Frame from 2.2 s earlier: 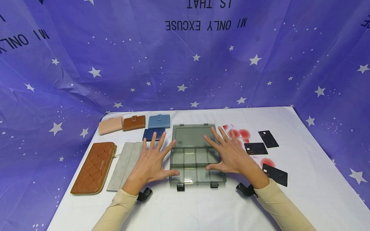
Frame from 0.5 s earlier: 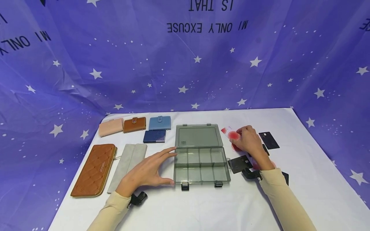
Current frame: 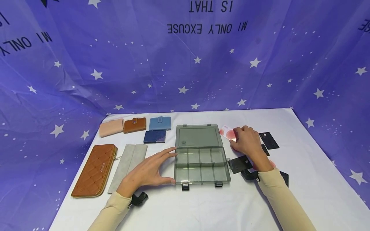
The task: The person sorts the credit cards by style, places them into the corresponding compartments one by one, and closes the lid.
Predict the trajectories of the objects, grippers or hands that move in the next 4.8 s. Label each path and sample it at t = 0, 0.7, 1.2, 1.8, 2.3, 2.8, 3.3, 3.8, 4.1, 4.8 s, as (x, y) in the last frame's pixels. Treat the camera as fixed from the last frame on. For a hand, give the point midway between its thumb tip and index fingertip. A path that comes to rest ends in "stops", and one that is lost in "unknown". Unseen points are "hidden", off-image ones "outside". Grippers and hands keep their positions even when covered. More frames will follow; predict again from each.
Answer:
red and white card: (228, 133) (223, 129) (195, 153) (186, 156) stops
right hand: (234, 136) (229, 134) (201, 154) (191, 158) (197, 150) (230, 134) (245, 138) (247, 138) (249, 136) (252, 138)

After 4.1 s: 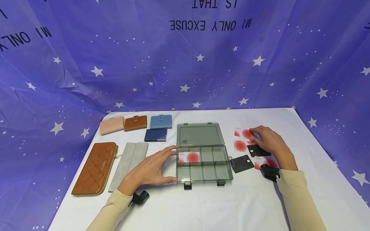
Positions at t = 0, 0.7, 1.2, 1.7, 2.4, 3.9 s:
red and white card: (244, 133) (246, 133) (245, 132) (240, 131) (203, 150) (189, 157)
right hand: (251, 136) (254, 138) (252, 136) (247, 134) (211, 151) (221, 139)

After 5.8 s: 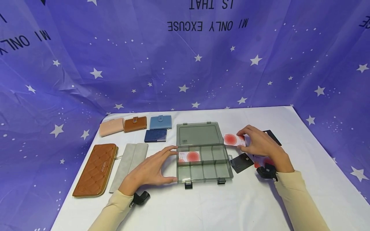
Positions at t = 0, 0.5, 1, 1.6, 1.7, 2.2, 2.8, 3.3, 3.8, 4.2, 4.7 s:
red and white card: (235, 140) (226, 136) (200, 151) (189, 155) stops
black chip card: (272, 137) (272, 137) (272, 137) (272, 137) (272, 137) (272, 137) (268, 137) (272, 137) (272, 137) (260, 132) (219, 147)
right hand: (239, 142) (230, 139) (204, 152) (192, 155) (192, 155) (211, 142) (263, 136) (277, 139) (278, 141) (265, 137) (225, 148)

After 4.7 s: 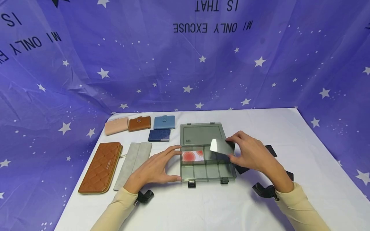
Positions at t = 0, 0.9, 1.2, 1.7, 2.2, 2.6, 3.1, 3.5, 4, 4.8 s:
black chip card: (222, 147) (200, 169) (194, 170) stops
black chip card: (242, 168) (242, 168) (242, 168) (242, 168) (242, 168) (243, 163) (244, 164) (245, 164) (252, 150) (205, 168)
right hand: (228, 148) (201, 169) (197, 172) (199, 169) (235, 152) (247, 163) (250, 166) (252, 166) (258, 154) (208, 169)

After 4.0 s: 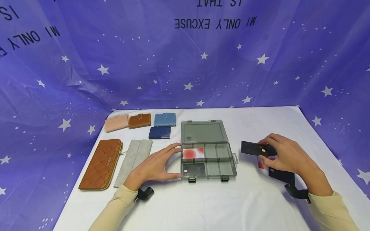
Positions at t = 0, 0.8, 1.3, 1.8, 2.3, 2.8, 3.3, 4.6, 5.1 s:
black chip card: (254, 149) (206, 166) (195, 169) stops
black chip card: (265, 149) (265, 149) (265, 149) (265, 149) (265, 150) (265, 150) (265, 150) (247, 141) (211, 164)
right hand: (259, 153) (209, 167) (199, 170) (198, 172) (233, 150) (263, 149) (269, 152) (253, 145) (218, 164)

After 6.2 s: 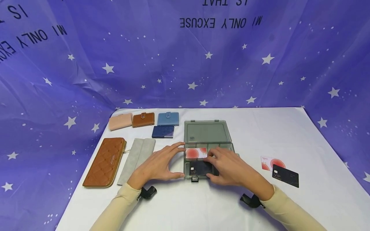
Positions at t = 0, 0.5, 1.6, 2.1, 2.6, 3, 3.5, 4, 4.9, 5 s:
black chip card: (286, 176) (286, 176) (285, 173) (285, 174) (272, 166) (238, 157) (207, 167) (198, 168) stops
right hand: (205, 170) (202, 173) (274, 172) (286, 180) (272, 170) (239, 158) (206, 167) (195, 169) (235, 152) (244, 151)

